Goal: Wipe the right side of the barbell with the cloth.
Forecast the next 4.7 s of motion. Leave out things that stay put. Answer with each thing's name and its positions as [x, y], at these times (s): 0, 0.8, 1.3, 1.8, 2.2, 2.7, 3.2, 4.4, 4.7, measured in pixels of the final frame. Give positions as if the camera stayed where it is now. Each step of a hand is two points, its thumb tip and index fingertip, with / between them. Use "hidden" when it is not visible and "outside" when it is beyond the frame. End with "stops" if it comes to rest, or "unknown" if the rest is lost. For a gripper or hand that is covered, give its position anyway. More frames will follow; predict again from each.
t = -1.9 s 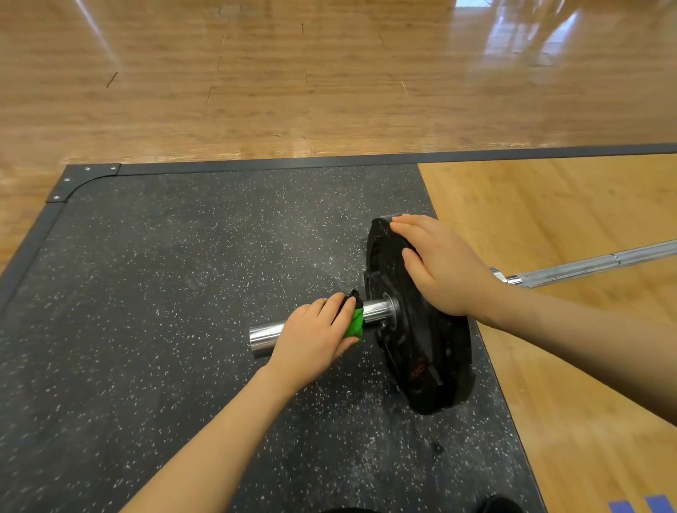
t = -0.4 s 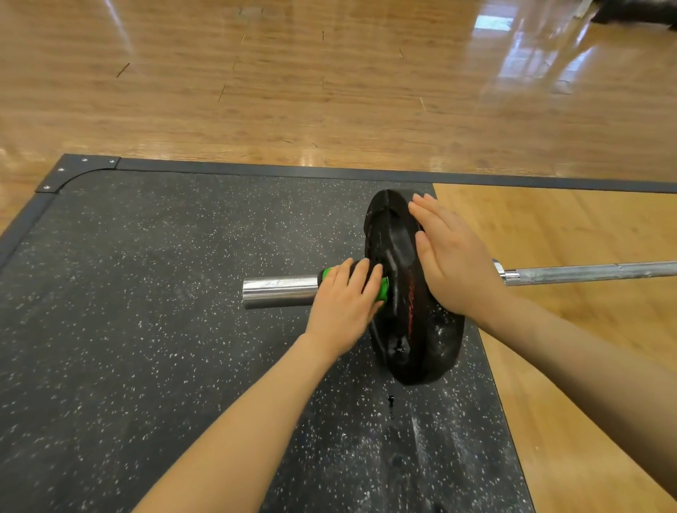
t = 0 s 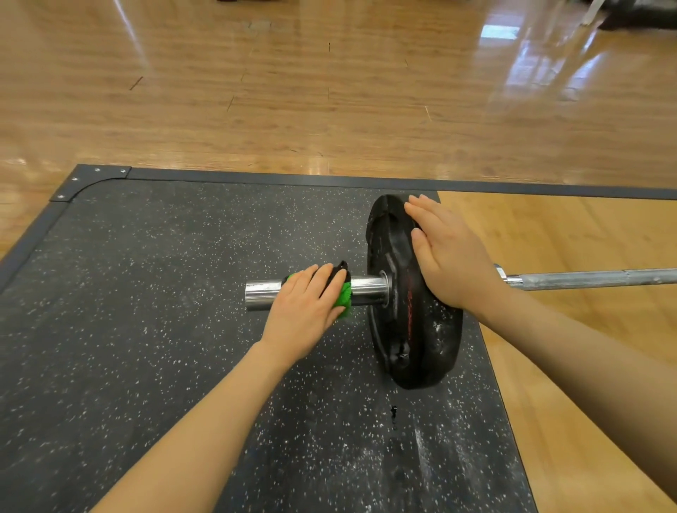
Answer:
green and black cloth: [338, 290] [362, 256] [362, 251] [318, 253] [348, 245] [343, 234] [347, 236] [416, 195] [413, 192]
steel barbell with black weight plate: [425, 289] [414, 252] [414, 250] [411, 250] [405, 240] [404, 225] [406, 225] [431, 226] [426, 225]
left hand: [339, 304]/[335, 272] [372, 271]/[370, 241] [365, 264]/[364, 236] [320, 266]/[316, 235] [348, 260]/[347, 230] [343, 251]/[342, 220] [346, 257]/[348, 224] [417, 196]/[406, 159] [414, 190]/[402, 155]
right hand: [413, 228]/[406, 202] [403, 263]/[425, 219] [403, 258]/[423, 214] [403, 256]/[423, 213] [399, 229]/[418, 190] [393, 205]/[410, 171] [395, 210]/[411, 175] [459, 241]/[465, 251] [464, 230]/[460, 202]

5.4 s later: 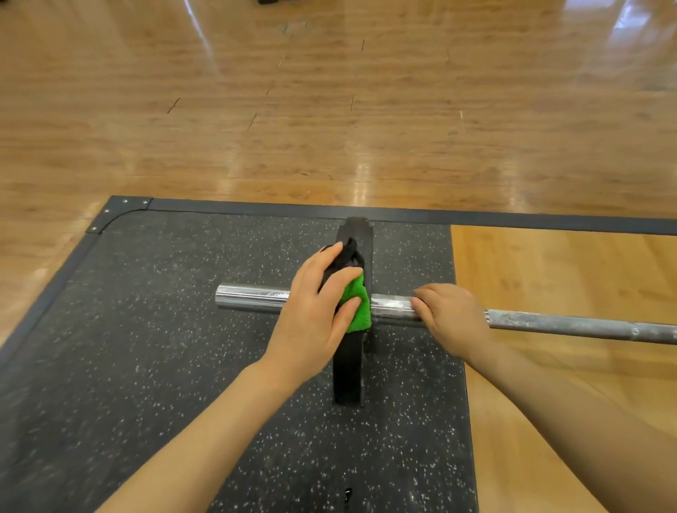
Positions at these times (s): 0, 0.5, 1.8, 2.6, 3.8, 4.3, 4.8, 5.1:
green and black cloth: [354, 296] [370, 288] [372, 299] [376, 286] [376, 292] [371, 395] [365, 437] [371, 412]
steel barbell with black weight plate: [377, 308] [388, 312] [386, 332] [380, 344] [379, 351] [396, 399] [394, 432] [385, 434]
left hand: [354, 296]/[354, 268] [372, 288]/[372, 251] [369, 300]/[369, 268] [374, 282]/[374, 265] [371, 287]/[376, 263] [365, 401]/[372, 361] [370, 468]/[368, 394] [378, 432]/[371, 367]
right hand: [413, 296]/[418, 306] [403, 315]/[422, 308] [401, 301]/[426, 281] [405, 323]/[429, 337] [406, 328]/[426, 333] [409, 368]/[429, 356] [402, 407]/[427, 353] [405, 412]/[426, 361]

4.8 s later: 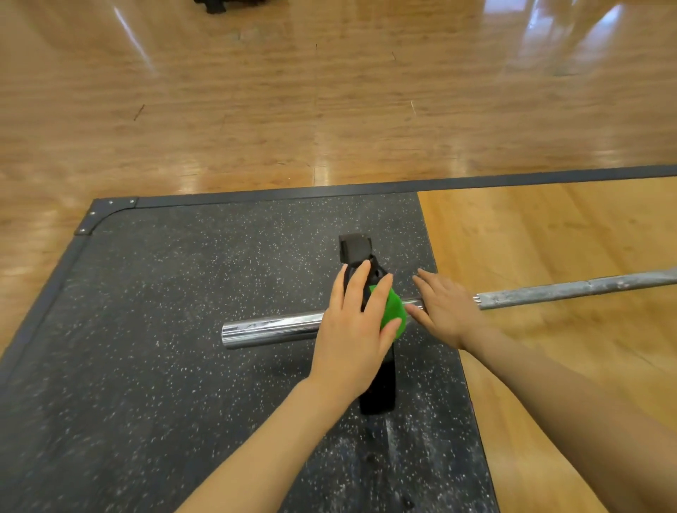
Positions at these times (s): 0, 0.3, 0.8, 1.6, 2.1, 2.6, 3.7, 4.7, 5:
green and black cloth: [388, 303] [389, 289] [394, 299] [406, 348] [403, 320] [415, 364] [399, 330] [400, 321] [404, 323]
steel barbell with black weight plate: [404, 314] [397, 319] [398, 335] [417, 360] [408, 371] [427, 379] [410, 403] [410, 400] [413, 407]
left hand: [396, 316]/[385, 278] [398, 293]/[383, 263] [400, 302]/[387, 271] [413, 363]/[397, 321] [404, 322]/[393, 289] [420, 375]/[405, 334] [393, 320]/[387, 301] [393, 309]/[394, 289] [398, 316]/[391, 306]
right hand: [406, 300]/[416, 274] [408, 305]/[416, 279] [413, 323]/[423, 303] [422, 356]/[430, 329] [428, 355]/[434, 318] [429, 357]/[436, 321] [426, 371]/[433, 354] [425, 368]/[431, 350] [428, 378]/[433, 361]

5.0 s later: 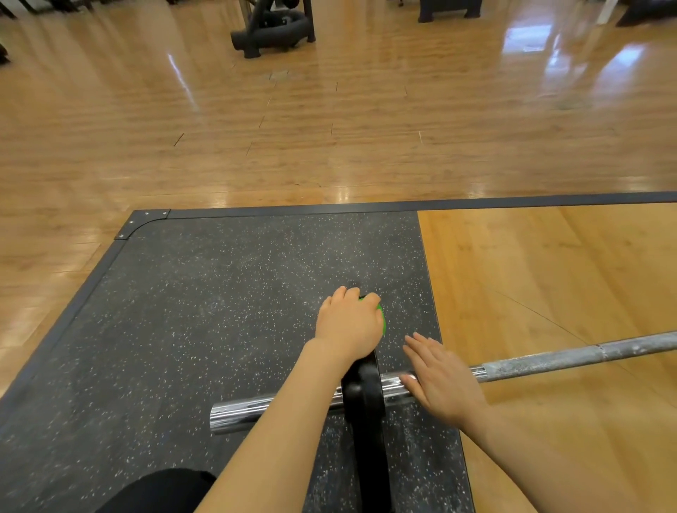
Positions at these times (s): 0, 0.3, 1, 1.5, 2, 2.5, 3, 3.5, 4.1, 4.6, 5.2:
green and black cloth: [379, 312] [377, 311] [368, 288] [371, 271] [365, 273] [378, 291] [421, 343] [416, 348] [425, 343] [411, 346] [411, 339]
steel barbell with black weight plate: [385, 389] [385, 390] [381, 365] [376, 349] [376, 349] [385, 364] [366, 365] [365, 361] [368, 361] [363, 358] [362, 353]
left hand: [372, 304]/[370, 298] [373, 309]/[369, 309] [370, 295]/[369, 284] [363, 268]/[366, 268] [360, 269]/[359, 267] [377, 288]/[367, 262] [421, 343]/[405, 316] [419, 348]/[399, 330] [429, 342]/[415, 325] [413, 347]/[397, 328] [414, 340]/[395, 324]
right hand: [401, 365]/[412, 356] [401, 362]/[414, 352] [397, 330]/[410, 318] [430, 335]/[424, 302] [441, 326]/[432, 310] [477, 356]/[458, 334] [470, 354]/[451, 332] [466, 349]/[451, 330] [465, 347]/[451, 329] [464, 347]/[450, 328] [462, 341]/[448, 324]

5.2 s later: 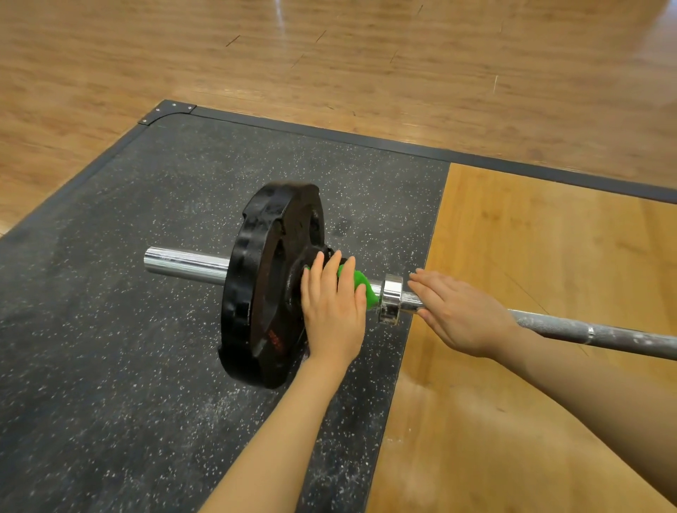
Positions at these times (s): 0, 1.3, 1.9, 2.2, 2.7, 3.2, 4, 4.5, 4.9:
green and black cloth: [358, 282] [374, 241] [380, 225] [373, 232] [368, 223] [360, 218] [375, 206] [380, 203] [373, 201]
steel barbell with black weight plate: [299, 281] [317, 242] [323, 228] [323, 225] [323, 222] [325, 219] [334, 199] stops
left hand: [358, 283]/[347, 261] [379, 240]/[371, 233] [388, 228]/[383, 217] [383, 245]/[381, 221] [375, 227]/[369, 214] [376, 225]/[369, 210] [403, 220]/[383, 194] [409, 212]/[374, 195] [398, 198]/[364, 190]
right hand: [417, 302]/[416, 283] [426, 274]/[432, 256] [428, 260]/[433, 240] [428, 258]/[433, 237] [428, 255]/[433, 235] [428, 251]/[433, 232] [430, 228]/[437, 211] stops

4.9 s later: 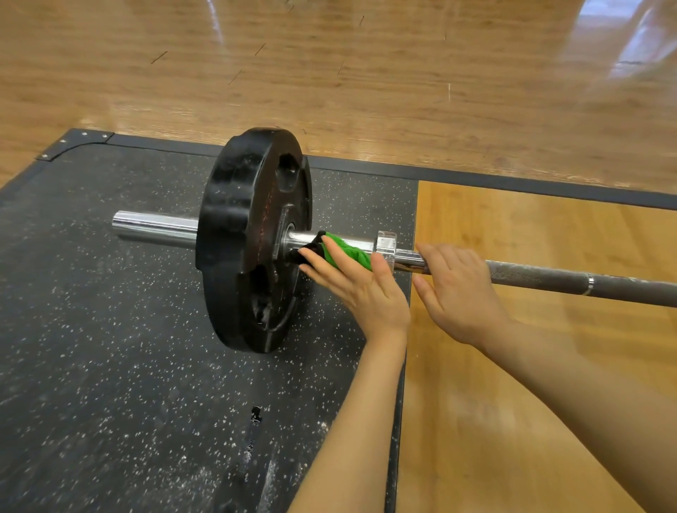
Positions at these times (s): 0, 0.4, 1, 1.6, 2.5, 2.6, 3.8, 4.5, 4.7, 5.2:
green and black cloth: [340, 252] [362, 263] [396, 262] [395, 282] [388, 308] [379, 314] [393, 358] [354, 438] [371, 444] [392, 474]
steel barbell with black weight plate: [287, 244] [286, 245] [289, 249] [287, 254] [276, 291] [273, 301] [262, 346] [242, 419] [235, 451] [229, 491]
left hand: [372, 248]/[326, 236] [381, 281]/[368, 250] [398, 284]/[404, 255] [405, 309]/[401, 267] [387, 324]/[392, 285] [382, 329]/[383, 290] [400, 372]/[395, 330] [357, 448]/[353, 391] [380, 445]/[376, 393] [408, 486]/[393, 429]
right hand: [415, 273]/[421, 252] [414, 270]/[417, 248] [452, 271]/[456, 248] [452, 280]/[458, 264] [456, 321]/[461, 297] [458, 324]/[460, 313] [449, 355]/[453, 330] [465, 415]/[466, 386] [477, 425]/[472, 399] [482, 460]/[473, 418]

